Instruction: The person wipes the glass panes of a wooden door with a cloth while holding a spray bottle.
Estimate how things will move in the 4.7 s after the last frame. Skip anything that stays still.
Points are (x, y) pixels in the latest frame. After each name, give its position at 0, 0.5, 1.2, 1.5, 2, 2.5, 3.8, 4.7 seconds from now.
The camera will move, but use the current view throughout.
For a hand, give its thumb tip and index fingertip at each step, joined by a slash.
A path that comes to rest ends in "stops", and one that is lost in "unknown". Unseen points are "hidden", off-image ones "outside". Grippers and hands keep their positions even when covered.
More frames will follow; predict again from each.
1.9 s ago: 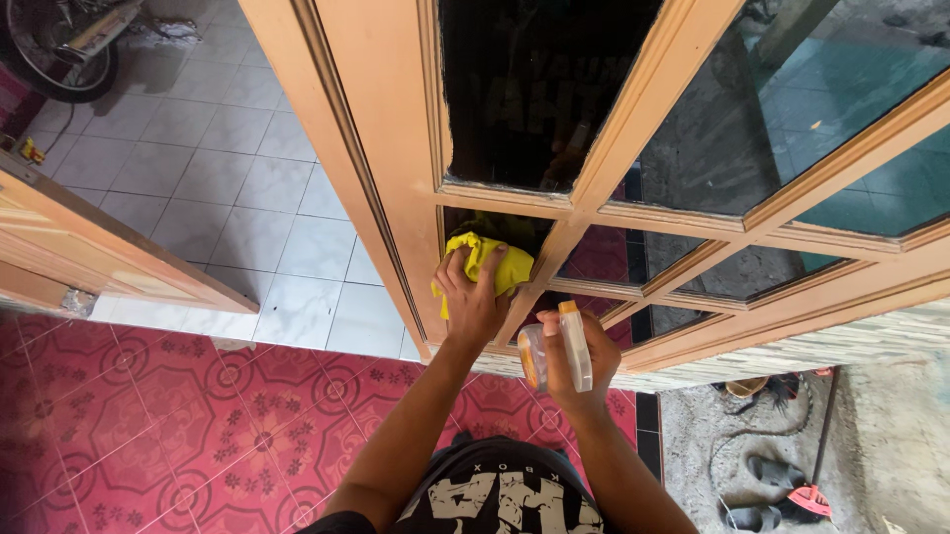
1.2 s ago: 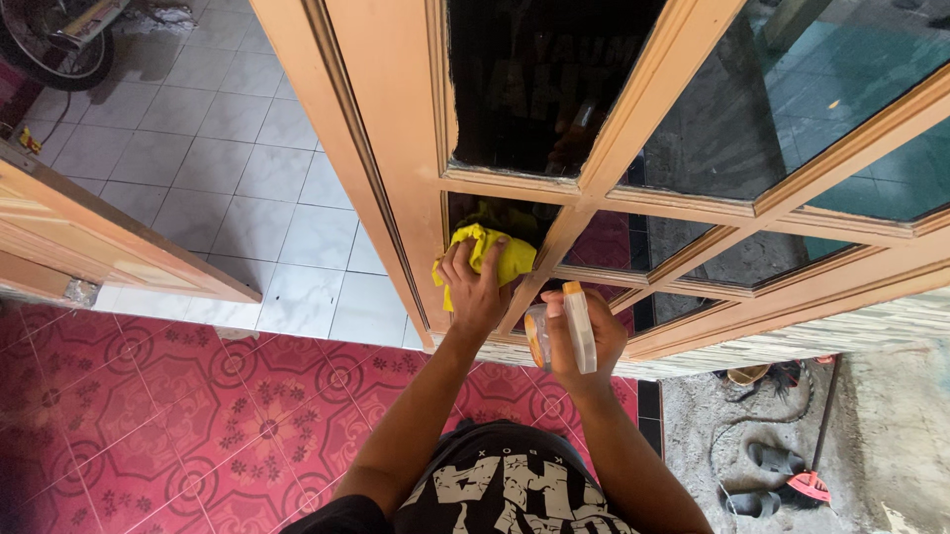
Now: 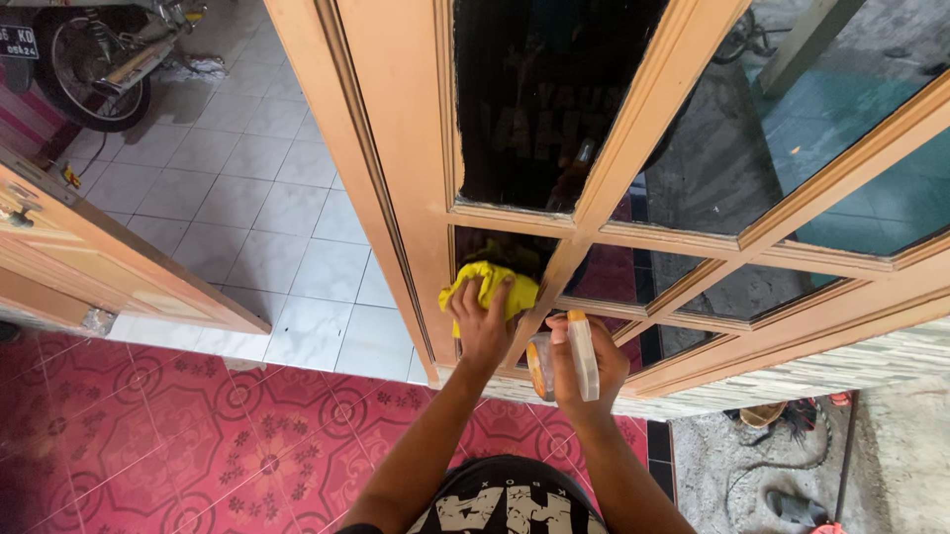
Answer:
yellow cloth: (490, 288) (487, 290) (483, 278) (492, 282) (493, 287) (491, 290) (469, 311) (515, 268)
clear spray bottle with orange nozzle: (564, 362) (562, 367) (564, 370) (565, 370) (570, 375) (566, 367) (547, 340) (564, 343)
left hand: (516, 303)/(505, 275) (510, 306)/(495, 279) (507, 292)/(487, 270) (520, 295)/(493, 273) (522, 301)/(499, 277) (507, 305)/(502, 277) (483, 324)/(460, 300) (551, 279)/(520, 256)
right hand: (558, 335)/(557, 326) (556, 339)/(552, 329) (560, 339)/(558, 331) (563, 341)/(559, 330) (566, 341)/(563, 335) (563, 335)/(557, 336) (531, 308)/(532, 318) (555, 312)/(554, 315)

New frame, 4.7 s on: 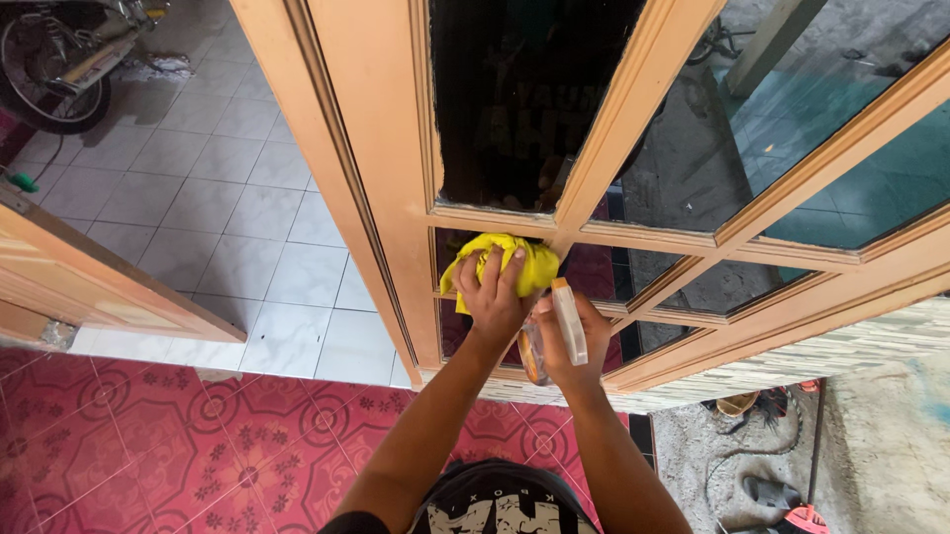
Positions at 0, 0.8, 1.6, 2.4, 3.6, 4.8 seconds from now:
yellow cloth: (502, 263) (508, 253) (465, 251) (505, 262) (493, 255) (459, 269)
clear spray bottle with orange nozzle: (552, 335) (574, 350) (576, 354) (574, 362) (559, 353) (527, 353)
left hand: (537, 272)/(507, 250) (551, 271)/(509, 245) (500, 254)/(470, 247) (530, 265)/(503, 250) (520, 272)/(515, 254) (481, 280)/(461, 259)
right hand: (543, 305)/(542, 308) (570, 317)/(564, 323) (573, 320)/(565, 327) (572, 330)/(566, 334) (554, 324)/(550, 328) (519, 324)/(517, 324)

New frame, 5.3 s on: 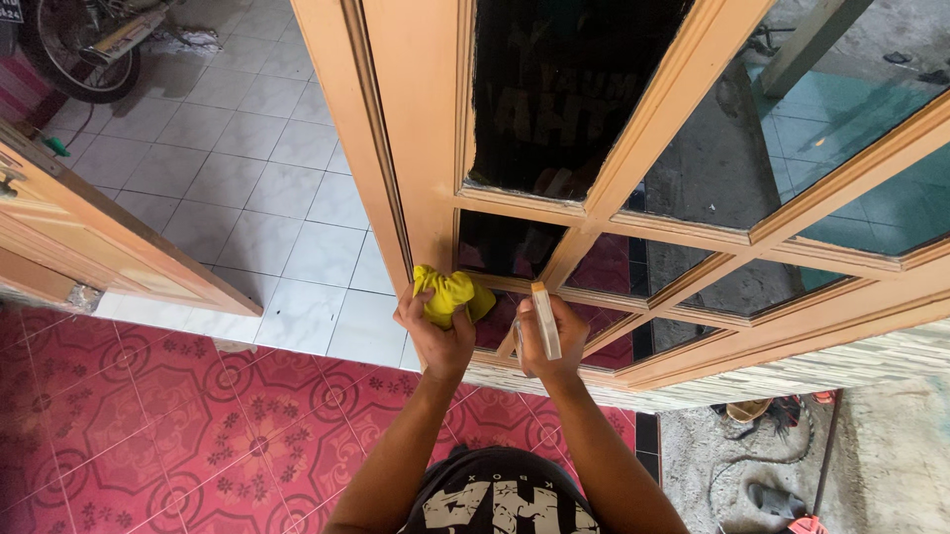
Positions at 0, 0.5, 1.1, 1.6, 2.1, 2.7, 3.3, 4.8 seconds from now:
yellow cloth: (450, 295) (499, 253) (510, 252) (509, 250) (511, 259) (502, 246) (488, 255) (572, 248)
clear spray bottle with orange nozzle: (537, 326) (558, 345) (569, 337) (575, 328) (582, 335) (582, 340) (593, 345) (746, 336)
left hand: (456, 301)/(432, 289) (534, 259)/(499, 255) (543, 262)/(523, 254) (543, 260)/(519, 251) (538, 267)/(519, 255) (530, 253)/(500, 240) (506, 263)/(481, 248) (592, 252)/(565, 237)
right hand: (525, 306)/(523, 312) (556, 316)/(552, 314) (571, 310)/(564, 306) (578, 303)/(574, 299) (585, 307)/(579, 304) (583, 312)/(577, 310) (597, 319)/(592, 314) (746, 310)/(733, 308)

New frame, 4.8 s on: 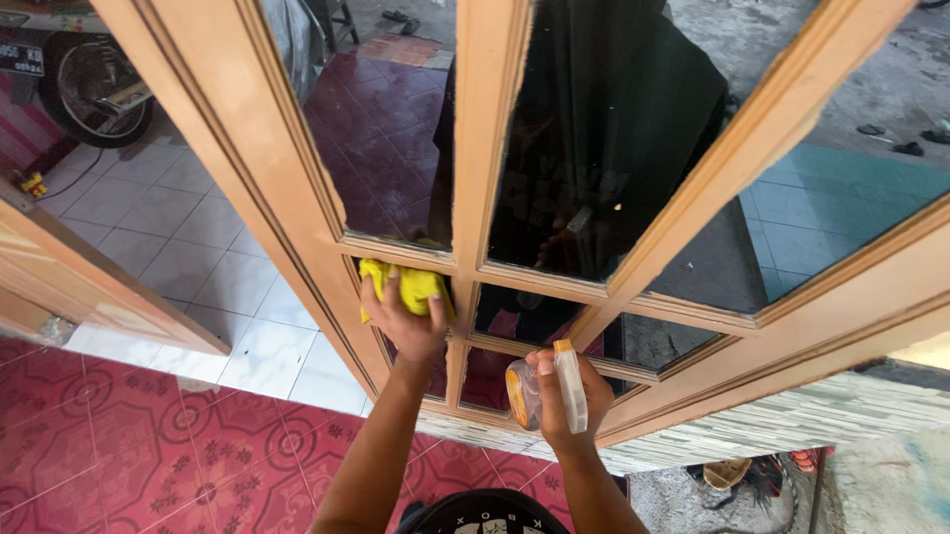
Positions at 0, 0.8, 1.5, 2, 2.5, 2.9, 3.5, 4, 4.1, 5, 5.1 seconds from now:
yellow cloth: (404, 288) (354, 312) (337, 297) (355, 287) (360, 293) (346, 292) (362, 302) (355, 299) (358, 299) (375, 294) (365, 286)
clear spray bottle with orange nozzle: (546, 390) (408, 384) (382, 387) (361, 379) (344, 376) (353, 380) (357, 381) (383, 378) (390, 374) (456, 413) (439, 409)
left hand: (431, 293)/(391, 277) (385, 322)/(354, 299) (372, 308)/(333, 284) (382, 299)/(346, 273) (390, 312)/(359, 281) (367, 307)/(335, 279) (385, 311)/(359, 282) (393, 308)/(340, 288) (397, 313)/(345, 292) (409, 305)/(354, 287) (404, 295)/(338, 291)
right hand: (546, 362)/(540, 359) (406, 353)/(406, 349) (389, 357)/(392, 354) (366, 350)/(370, 346) (347, 347)/(352, 344) (355, 352)/(359, 348) (361, 347)/(365, 344) (389, 343)/(389, 341) (397, 344)/(395, 342) (459, 382)/(459, 373) (439, 375)/(439, 369)

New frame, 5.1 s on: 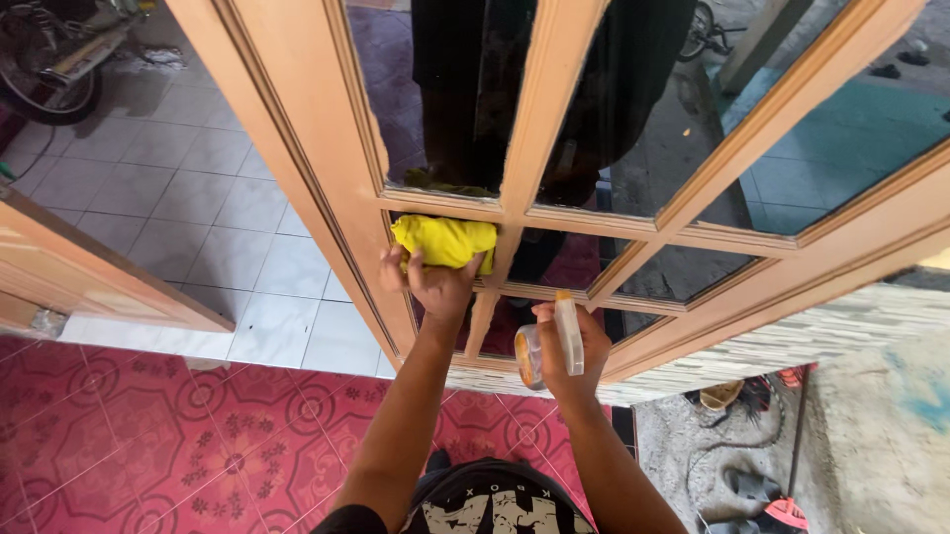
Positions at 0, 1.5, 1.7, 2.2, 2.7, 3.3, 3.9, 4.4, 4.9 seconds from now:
yellow cloth: (444, 242) (409, 250) (406, 245) (410, 247) (411, 258) (412, 251) (413, 249) stops
clear spray bottle with orange nozzle: (548, 346) (440, 277) (435, 275) (443, 279) (440, 289) (443, 289) stops
left hand: (480, 248)/(421, 249) (424, 281)/(417, 254) (421, 274)/(413, 250) (426, 281)/(420, 257) (424, 288)/(418, 266) (431, 284)/(418, 264) (432, 284)/(423, 264) (427, 283)/(414, 263) (425, 278)/(415, 263)
right hand: (544, 314)/(541, 309) (424, 262)/(440, 247) (422, 260)/(437, 241) (428, 264)/(445, 242) (428, 273)/(443, 253) stops

